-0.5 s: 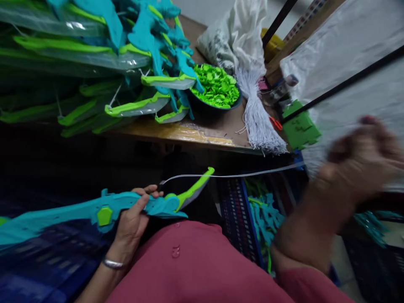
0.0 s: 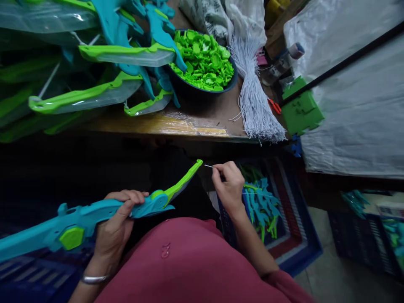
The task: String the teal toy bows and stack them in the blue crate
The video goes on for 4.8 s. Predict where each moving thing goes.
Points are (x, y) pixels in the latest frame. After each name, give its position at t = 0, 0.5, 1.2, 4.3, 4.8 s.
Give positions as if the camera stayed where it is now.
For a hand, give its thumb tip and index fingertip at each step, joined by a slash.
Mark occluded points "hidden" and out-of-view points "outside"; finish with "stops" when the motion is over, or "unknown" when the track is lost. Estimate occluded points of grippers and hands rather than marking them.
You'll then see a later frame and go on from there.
white bowstring: (209, 166) (205, 164) (198, 162) hidden hidden
right hand: (217, 167)/(213, 170) (208, 165)/(205, 168) (201, 164)/(201, 161) unknown

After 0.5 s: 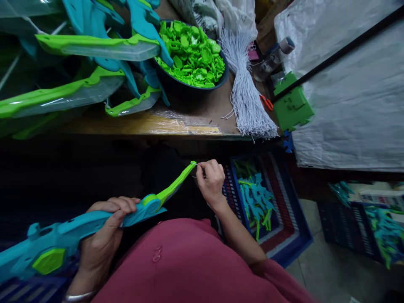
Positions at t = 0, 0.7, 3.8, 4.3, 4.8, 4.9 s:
teal and green toy bow: (50, 248) (53, 247) hidden hidden (136, 280) (128, 283)
white bowstring: (198, 164) (191, 163) hidden hidden (174, 221) (160, 230)
right hand: (200, 165)/(198, 168) (194, 164)/(194, 161) unknown

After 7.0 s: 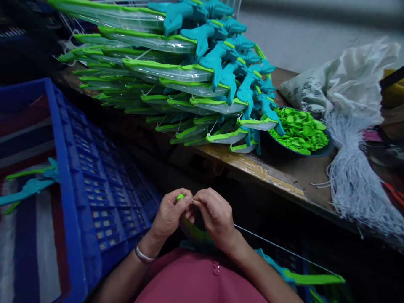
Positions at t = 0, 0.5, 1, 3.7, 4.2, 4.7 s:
teal and green toy bow: (218, 249) (219, 252) (229, 255) hidden hidden hidden
white bowstring: (259, 237) (260, 233) (271, 239) hidden hidden hidden
teal and green toy bow: (32, 187) (32, 187) hidden hidden hidden (177, 51)
right hand: (197, 201)/(193, 205) (203, 199)/(200, 204) (201, 201)/(201, 206) (229, 209)/(231, 217) (312, 138)/(303, 136) (302, 135)/(299, 136)

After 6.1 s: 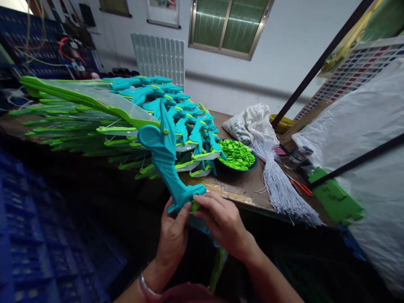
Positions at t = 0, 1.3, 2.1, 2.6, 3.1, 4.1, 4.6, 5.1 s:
teal and green toy bow: (187, 199) (186, 204) (188, 213) (192, 208) (196, 213) (186, 233) (181, 244) (180, 243)
small green plastic cap: (194, 206) (190, 209) (193, 216) (196, 212) (200, 218) hidden hidden hidden
small green plastic cap: hidden hidden hidden hidden hidden hidden (240, 157) (221, 177)
left hand: (188, 202)/(184, 194) (187, 217)/(184, 201) (192, 220)/(187, 210) (194, 217)/(187, 209) (198, 220)/(197, 211) unknown
right hand: (197, 213)/(191, 202) (193, 210)/(193, 205) (192, 217)/(194, 202) (198, 212)/(199, 200) (200, 219)/(203, 208) (231, 162)/(231, 162) (238, 158)/(236, 157) (223, 176)/(221, 177)

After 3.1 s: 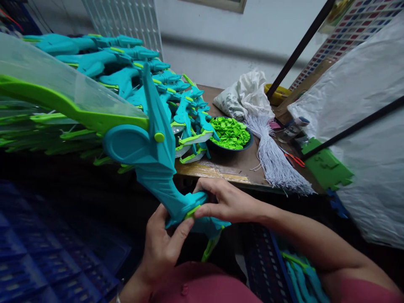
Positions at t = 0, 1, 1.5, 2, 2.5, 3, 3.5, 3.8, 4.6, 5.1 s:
teal and green toy bow: (187, 207) (179, 229) (174, 240) (174, 237) (181, 235) (184, 234) (184, 237) (184, 237) (185, 241) (187, 240)
small green plastic cap: hidden hidden (234, 135) (215, 159) (202, 187) (184, 225) (184, 230) (184, 229) (184, 232) (187, 231)
right hand: (191, 215)/(196, 199) (225, 141)/(225, 140) (232, 136)/(230, 135) (216, 159)/(214, 159) (185, 238)/(176, 230) (194, 231)/(186, 227) (191, 246)/(183, 237) (191, 245)/(182, 237) (187, 253)/(183, 232) (189, 249)/(189, 237)

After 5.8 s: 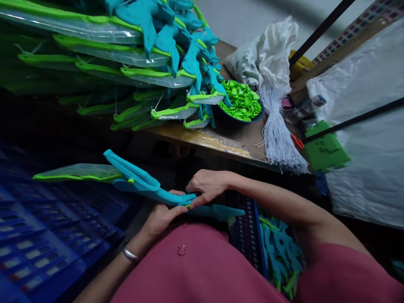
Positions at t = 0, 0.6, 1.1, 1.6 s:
teal and green toy bow: (186, 200) (188, 195) (185, 193) (169, 196)
small green plastic cap: hidden hidden (187, 192) (168, 199)
left hand: (185, 207)/(184, 196) (185, 200)/(185, 190) (179, 181)/(180, 176) (166, 180)/(174, 178)
right hand: (189, 210)/(197, 199) (190, 210)/(193, 195) (191, 208)/(196, 197) (259, 143)/(255, 143)

